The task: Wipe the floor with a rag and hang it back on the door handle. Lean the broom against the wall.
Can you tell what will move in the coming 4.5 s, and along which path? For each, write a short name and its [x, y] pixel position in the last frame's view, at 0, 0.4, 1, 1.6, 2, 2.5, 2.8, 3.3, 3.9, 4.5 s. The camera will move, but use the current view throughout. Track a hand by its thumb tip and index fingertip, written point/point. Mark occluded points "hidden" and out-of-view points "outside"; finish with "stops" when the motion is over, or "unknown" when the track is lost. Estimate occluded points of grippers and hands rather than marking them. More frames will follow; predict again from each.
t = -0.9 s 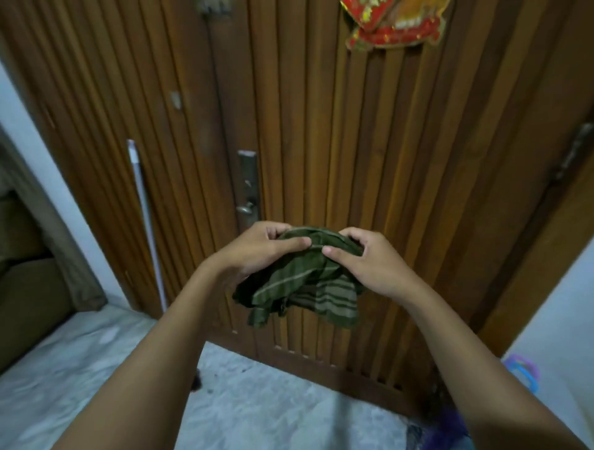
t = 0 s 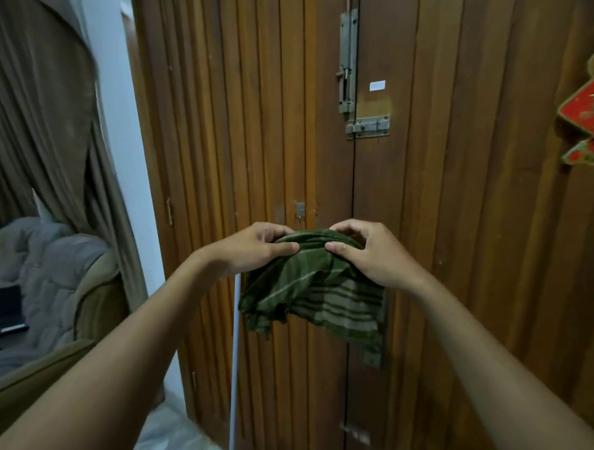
green striped rag: [313, 286] [292, 259] [307, 244] [305, 252] [300, 251] [310, 249] stops
gray-handled broom with orange head: [234, 394] [234, 394] [234, 394] [234, 394] [234, 394] [234, 394] [252, 359] [254, 360] [302, 373] outside
left hand: [301, 244]/[308, 252] [281, 229]/[283, 229] [290, 219]/[293, 217] [286, 226]/[292, 219] [277, 230]/[283, 223] [222, 261]/[223, 261] [235, 291]/[235, 284] [239, 291]/[239, 295] [278, 275]/[283, 280] outside
right hand: [326, 242]/[324, 237] [301, 233]/[308, 231] [301, 223]/[303, 218] [298, 227]/[302, 216] [293, 231]/[301, 220] [238, 279]/[236, 278] [232, 316]/[240, 313] [232, 321]/[238, 323] [264, 326]/[275, 327] outside

